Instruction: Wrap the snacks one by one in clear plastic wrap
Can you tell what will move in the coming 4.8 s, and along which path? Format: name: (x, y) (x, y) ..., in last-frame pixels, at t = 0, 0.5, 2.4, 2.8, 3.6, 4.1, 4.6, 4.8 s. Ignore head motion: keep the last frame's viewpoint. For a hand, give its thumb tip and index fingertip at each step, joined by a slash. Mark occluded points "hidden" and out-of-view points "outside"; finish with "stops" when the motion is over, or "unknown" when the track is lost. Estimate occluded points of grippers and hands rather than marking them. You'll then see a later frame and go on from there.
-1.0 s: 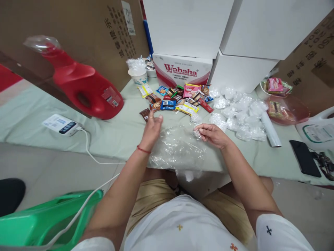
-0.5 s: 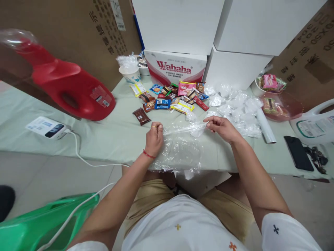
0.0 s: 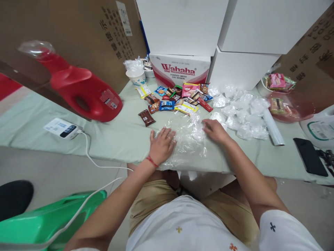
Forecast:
yellow snack packet: (187, 108) (187, 108) (187, 108) (187, 108) (197, 105) (181, 139) (185, 143) (185, 143)
left hand: (174, 141)/(176, 135) (160, 133)/(159, 131) (143, 128)/(140, 131) (170, 133)/(169, 125) unknown
right hand: (204, 127)/(201, 123) (212, 117)/(210, 112) (208, 123)/(207, 127) (214, 122)/(213, 124) (195, 112)/(203, 101) (183, 147)/(180, 131) (196, 91)/(195, 88) (187, 89)/(191, 86)

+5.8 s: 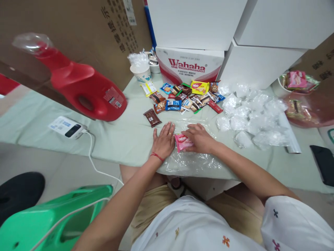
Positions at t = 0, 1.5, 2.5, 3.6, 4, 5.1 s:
clear plastic wrap sheet: (192, 150) (187, 135) (190, 136) (183, 143) (185, 143) (191, 142)
left hand: (174, 135)/(175, 125) (162, 137)/(162, 139) (186, 144)/(192, 142) (159, 138)/(158, 140) (161, 138)/(159, 137) (186, 142)/(178, 132)
right hand: (184, 151)/(181, 133) (211, 123)/(210, 126) (186, 124)/(185, 118) (192, 145)/(182, 145) (191, 150)/(183, 147) (205, 134)/(205, 136)

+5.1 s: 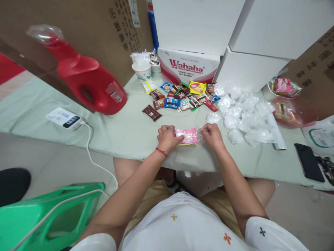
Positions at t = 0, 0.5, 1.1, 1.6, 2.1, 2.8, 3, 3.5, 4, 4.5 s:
clear plastic wrap sheet: (187, 137) (183, 140) (192, 150) (238, 147) (299, 110) (299, 114) stops
yellow snack packet: (187, 144) (188, 147) (190, 152) (237, 147) (299, 111) (299, 114) stops
pink snack packet: (186, 136) (183, 139) (192, 147) hidden hidden hidden hidden hidden hidden hidden
crumpled clear plastic wrap: hidden hidden hidden hidden hidden hidden (247, 102) (214, 145) (215, 146) (212, 152)
left hand: (182, 137)/(175, 128) (181, 139)/(175, 139) (191, 157)/(194, 141) (222, 149)/(213, 136) (178, 145)/(177, 142) (179, 147)/(180, 143) (180, 145)/(180, 144) (214, 146)/(207, 148) (205, 147)/(198, 150) (210, 151)/(207, 145)
right hand: (200, 130)/(200, 131) (178, 148)/(181, 137) (195, 154)/(191, 146) (244, 149)/(245, 140) (296, 100)/(294, 102) unknown

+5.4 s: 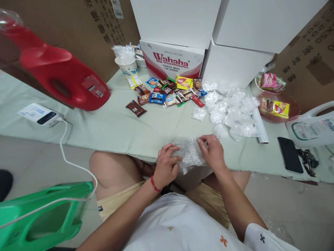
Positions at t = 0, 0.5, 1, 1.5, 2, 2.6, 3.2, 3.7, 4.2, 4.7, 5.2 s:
crumpled clear plastic wrap: (189, 151) (188, 150) (186, 151) (185, 154) (190, 148) (199, 142) (196, 141) (193, 155) (184, 163) (180, 166) (184, 166)
left hand: (175, 162)/(183, 161) (179, 143)/(172, 138) (174, 139)/(176, 144) (175, 141)/(175, 147) (166, 138)/(165, 142) (163, 145)/(157, 140) (171, 140)/(168, 145) (179, 132)/(180, 145) (188, 141)/(181, 146) (186, 154)/(183, 153) (183, 154)/(181, 159)
right hand: (199, 140)/(199, 141) (194, 142)/(193, 147) (195, 141)/(196, 142) (195, 145)/(201, 153) (219, 137)/(218, 141) (224, 135)/(223, 140) (228, 145)/(226, 148) (218, 167)/(213, 162) (204, 191)/(194, 186) (196, 196)/(189, 192) (198, 160)/(195, 159)

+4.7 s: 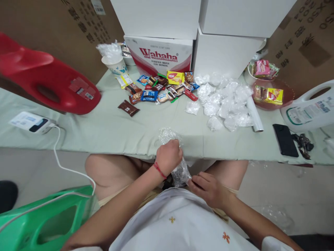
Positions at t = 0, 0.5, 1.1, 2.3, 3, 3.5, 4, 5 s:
crumpled clear plastic wrap: (176, 160) (179, 160) (181, 154) (180, 157) (182, 161) (178, 154) (178, 157) (183, 156)
left hand: (182, 149)/(179, 148) (177, 149)/(177, 154) (177, 152)/(176, 149) (174, 146)/(174, 156) (165, 141)/(176, 150) (174, 144)/(174, 149) (179, 145)/(179, 151) (178, 148)/(180, 153)
right hand: (193, 187)/(186, 185) (193, 154)/(190, 153) (183, 140)/(185, 145) (185, 137)/(185, 140) (190, 133)/(193, 139) (199, 131)/(199, 134) (184, 145)/(184, 149) (191, 146)/(191, 148)

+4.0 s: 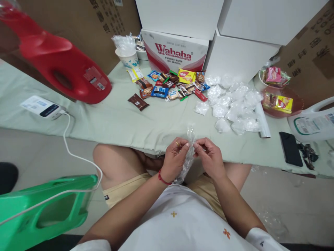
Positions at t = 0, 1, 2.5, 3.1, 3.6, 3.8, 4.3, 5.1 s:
crumpled clear plastic wrap: (188, 155) (193, 154) (181, 142) (190, 148) (187, 146) (187, 144) (184, 143) (186, 151)
left hand: (190, 143)/(189, 149) (189, 146)/(190, 151) (186, 142)/(182, 147) (182, 143)/(177, 143) (166, 144)/(163, 143) (171, 146)/(168, 145) (169, 154)/(166, 155) (161, 146)/(164, 139)
right hand: (195, 144)/(195, 147) (202, 144)/(201, 147) (202, 140)/(202, 149) (203, 142)/(206, 148) (212, 142)/(214, 146) (206, 143)/(206, 132) (197, 130)/(196, 134) (202, 128)/(203, 133)

